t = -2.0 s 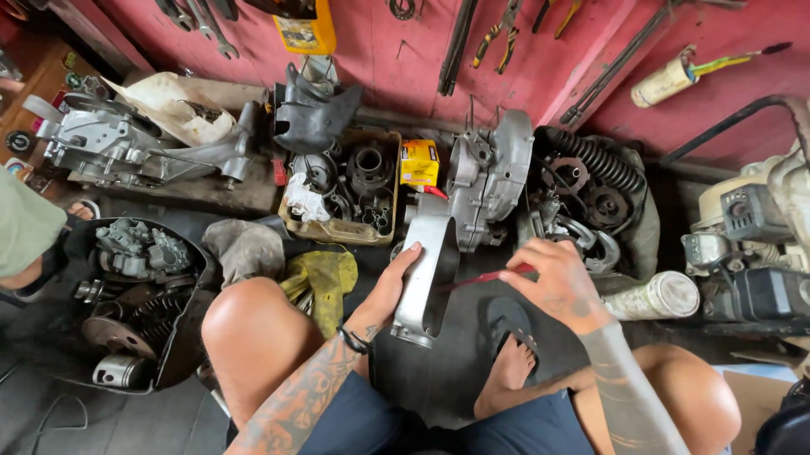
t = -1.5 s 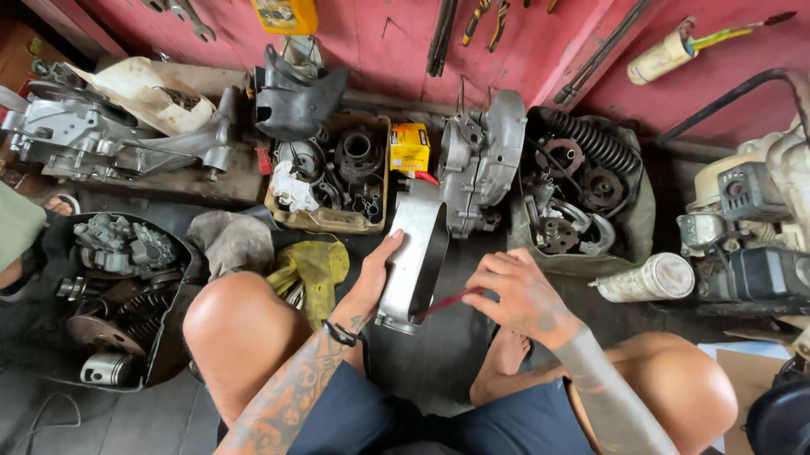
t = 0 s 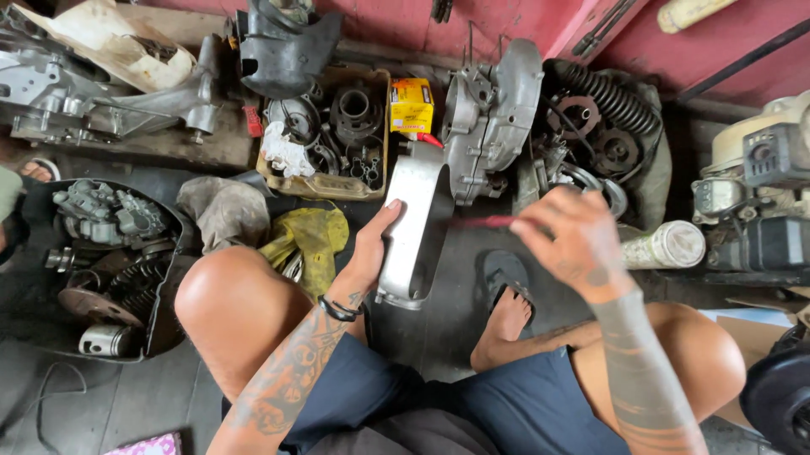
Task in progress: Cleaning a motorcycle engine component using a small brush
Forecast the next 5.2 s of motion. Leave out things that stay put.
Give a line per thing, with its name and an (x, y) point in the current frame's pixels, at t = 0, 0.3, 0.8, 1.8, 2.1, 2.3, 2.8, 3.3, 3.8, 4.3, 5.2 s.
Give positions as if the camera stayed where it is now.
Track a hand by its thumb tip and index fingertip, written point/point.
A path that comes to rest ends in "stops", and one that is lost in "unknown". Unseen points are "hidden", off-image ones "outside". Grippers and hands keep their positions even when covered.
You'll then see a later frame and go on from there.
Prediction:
silver metal carburetor housing: (415, 231) (420, 241) (425, 259) (430, 259) (429, 259) (423, 257) (420, 261) (419, 257) (415, 246) (403, 234) (343, 203)
small red-handled brush: (494, 221) (494, 215) (510, 194) (515, 187) (513, 184) (518, 192) (516, 190) (525, 201) (528, 213) (506, 230) (456, 240)
left hand: (398, 209)/(397, 193) (402, 208)/(406, 206) (402, 203)/(422, 222) (409, 203)/(430, 231) (410, 205)/(433, 231) (408, 199)/(433, 225) (416, 207)/(434, 221) (407, 205)/(420, 213) (398, 196)/(413, 200) (366, 197)/(401, 201) (292, 195)/(313, 178)
right hand: (510, 222)/(524, 221) (520, 222)/(531, 219) (531, 197)/(541, 189) (544, 187)/(555, 185) (543, 182)/(552, 182) (550, 193)/(558, 194) (545, 197)/(553, 192) (551, 206)/(553, 204) (554, 217)/(555, 213) (533, 234)/(533, 236) (492, 260)/(491, 265)

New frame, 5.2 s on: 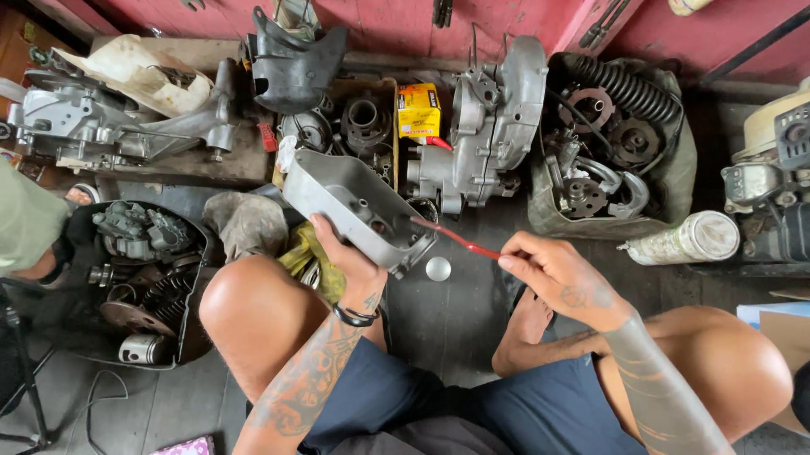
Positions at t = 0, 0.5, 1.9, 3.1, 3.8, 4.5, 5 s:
silver metal carburetor housing: (357, 211) (351, 208) (434, 208) (446, 223) stops
small red-handled brush: (468, 244) (464, 270) (531, 214) (573, 209) (568, 227) (575, 215) (571, 215)
left hand: (307, 205)/(328, 187) (339, 226)/(308, 210) (448, 239)/(414, 189) (455, 260)/(441, 203) (453, 260)/(442, 204) (450, 262)/(447, 207) (449, 261)/(450, 209)
right hand: (505, 263)/(505, 268) (495, 296)/(500, 307) (580, 234)/(574, 213) (627, 215)/(618, 203) (620, 232)/(614, 213) (630, 221)/(622, 207) (626, 220)/(617, 206)

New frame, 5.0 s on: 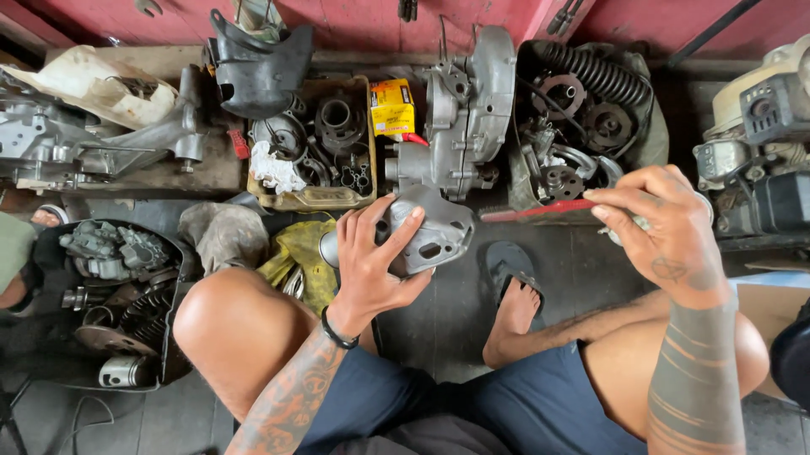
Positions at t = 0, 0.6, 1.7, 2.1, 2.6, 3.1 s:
small red-handled brush: (547, 210) (533, 225) (552, 180) (531, 224) (516, 229) (500, 236)
left hand: (427, 264)/(423, 212) (426, 266)/(419, 211) (421, 264)/(393, 205) (425, 266)/(414, 214) (424, 260)/(430, 214) (427, 261)/(431, 211)
right hand: (600, 213)/(591, 199) (577, 226)/(567, 209) (596, 195)/(591, 176) (560, 219)/(563, 212) (530, 223)/(529, 211) (512, 227)/(512, 238)

